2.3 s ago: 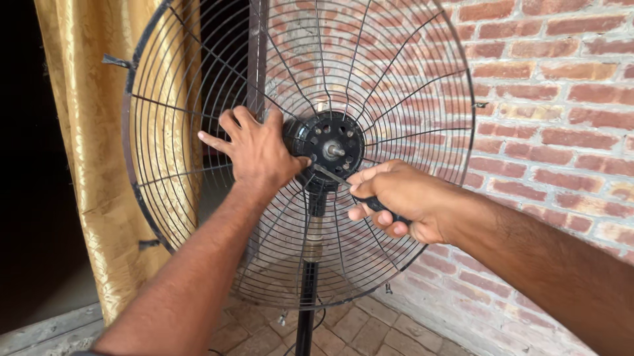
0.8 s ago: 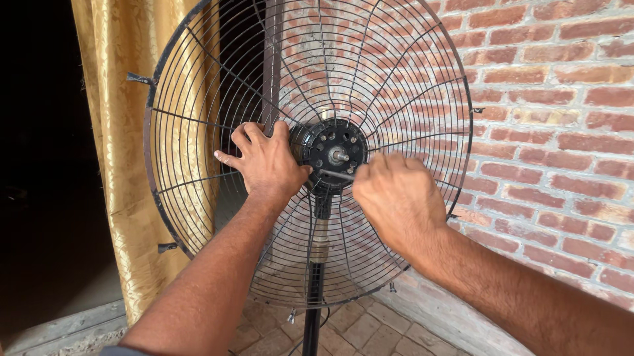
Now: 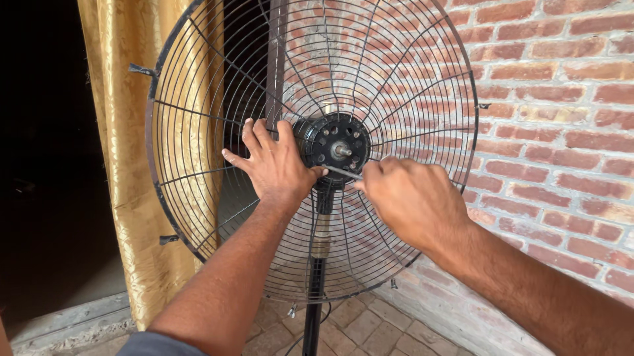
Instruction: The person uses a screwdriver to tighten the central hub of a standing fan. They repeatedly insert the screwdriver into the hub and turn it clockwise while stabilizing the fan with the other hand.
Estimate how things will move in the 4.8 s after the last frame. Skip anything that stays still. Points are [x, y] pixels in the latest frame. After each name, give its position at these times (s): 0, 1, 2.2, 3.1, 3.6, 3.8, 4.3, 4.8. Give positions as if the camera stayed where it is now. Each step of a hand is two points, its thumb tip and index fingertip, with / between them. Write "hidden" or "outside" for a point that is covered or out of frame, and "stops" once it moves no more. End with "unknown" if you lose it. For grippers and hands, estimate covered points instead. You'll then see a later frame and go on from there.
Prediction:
black-handled screwdriver: [367, 180] [379, 188] [369, 188] [372, 191] [415, 207] [417, 204] [405, 208] [394, 201]
left hand: [321, 175]/[284, 129] [322, 177]/[282, 129] [322, 178]/[281, 131] [323, 179]/[281, 131] [322, 179]/[280, 132] [323, 178]/[281, 131] [323, 174]/[334, 146] [341, 185]/[340, 160]
right hand: [360, 187]/[388, 186] [376, 198]/[398, 191] [371, 207]/[406, 210] [371, 208]/[382, 180] [411, 211]/[424, 206] [429, 210]/[436, 213] [410, 211]/[406, 215] [403, 207]/[395, 205]

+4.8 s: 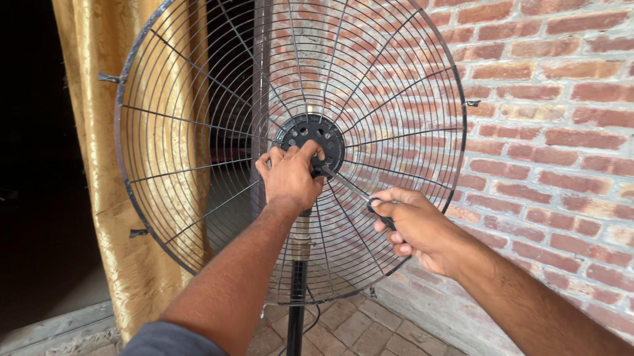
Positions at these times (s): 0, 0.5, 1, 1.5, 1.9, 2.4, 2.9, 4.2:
black-handled screwdriver: [369, 200] [369, 203] [364, 201] [354, 192] [365, 202] [367, 200] [354, 191] [370, 189]
right hand: [377, 205]/[371, 204] [380, 209]/[372, 205] [364, 199]/[361, 195] [370, 212]/[354, 189] [363, 208]/[364, 210] [366, 200]/[372, 201] [377, 209]/[375, 205] [363, 200]/[401, 200]

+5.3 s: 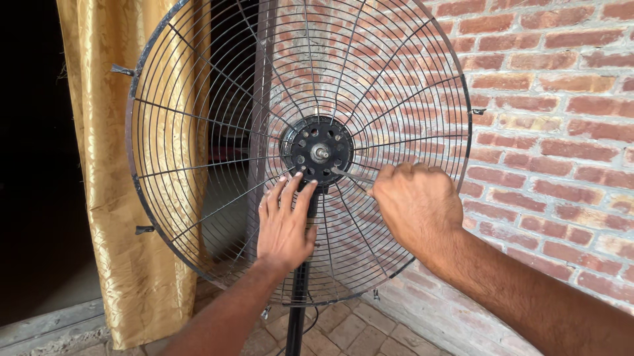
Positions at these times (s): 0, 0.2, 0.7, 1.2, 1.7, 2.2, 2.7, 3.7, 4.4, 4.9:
black-handled screwdriver: [378, 184] [380, 180] [379, 181] [360, 221] [284, 239] [295, 185] [309, 207] [382, 206] [382, 208] [386, 196]
left hand: [313, 229]/[310, 181] [310, 219]/[297, 175] [309, 194]/[283, 168] [329, 218]/[330, 224] [285, 228]/[298, 233] [298, 178]/[299, 168] [308, 184]/[322, 188] [352, 223]/[331, 170] [347, 232]/[328, 174] [349, 235]/[329, 173]
right hand: [378, 192]/[405, 192] [413, 193]/[407, 178] [402, 201]/[403, 175] [356, 235]/[374, 223] [340, 211]/[338, 206] [342, 179]/[349, 159] [329, 188]/[337, 178] [384, 209]/[383, 206] [384, 208]/[384, 207] [376, 203]/[382, 192]

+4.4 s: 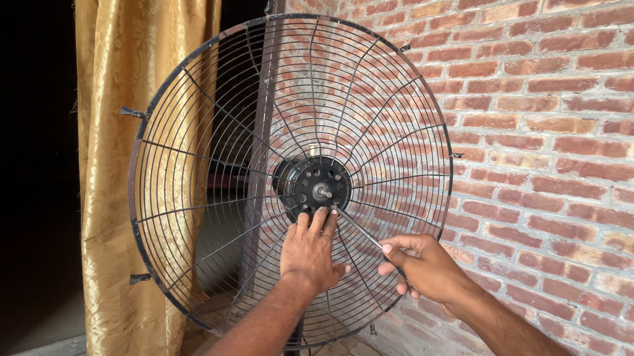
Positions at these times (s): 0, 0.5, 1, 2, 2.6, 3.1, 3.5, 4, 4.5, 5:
black-handled screwdriver: [381, 247] [386, 235] [382, 224] [318, 256] [272, 278] [275, 285] [279, 290] stops
left hand: [347, 271]/[329, 212] [349, 273]/[330, 210] [349, 276]/[331, 212] [322, 233]/[332, 239] [277, 270]/[280, 271] [278, 278]/[280, 282] [282, 281]/[281, 289] stops
right hand: [384, 247]/[383, 245] [376, 242]/[381, 231] [406, 234]/[405, 225] [344, 245]/[342, 244] [342, 204]/[346, 201] [337, 201]/[343, 199] [340, 201]/[338, 194] [342, 204]/[341, 190] [335, 201]/[341, 195] [336, 202]/[341, 195]

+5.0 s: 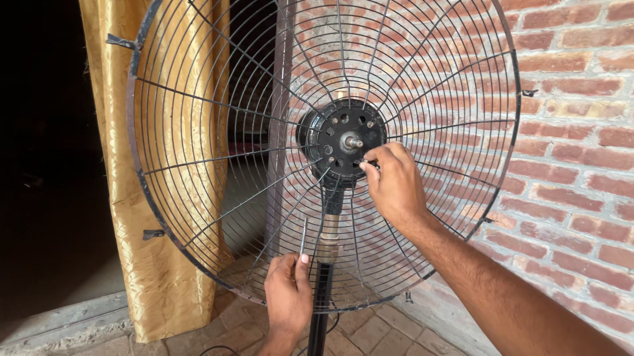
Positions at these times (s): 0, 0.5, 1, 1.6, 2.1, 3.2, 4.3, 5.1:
black-handled screwdriver: [300, 263] [299, 264] [295, 264] outside outside outside outside outside
small metal screw: [366, 162] [371, 160] hidden hidden hidden outside hidden hidden
left hand: [302, 256]/[302, 265] [302, 256]/[302, 265] [298, 257]/[302, 268] outside outside outside outside outside
right hand: [364, 167]/[369, 159] [366, 164]/[370, 157] [380, 186]/[373, 189] outside outside outside outside outside

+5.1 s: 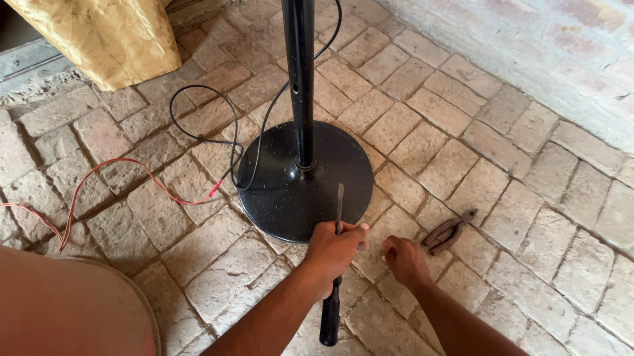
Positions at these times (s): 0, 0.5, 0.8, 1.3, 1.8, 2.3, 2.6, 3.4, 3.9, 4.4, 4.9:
black-handled screwdriver: [335, 267] [338, 259] [349, 239] [338, 88] outside hidden hidden hidden hidden hidden hidden
left hand: [364, 225]/[363, 239] [363, 213]/[364, 230] [349, 190]/[374, 214] [323, 25]/[397, 59] unknown
right hand: [389, 254]/[386, 248] [394, 245]/[394, 237] [385, 220]/[386, 219] [390, 143]/[375, 156] outside/[456, 23] unknown

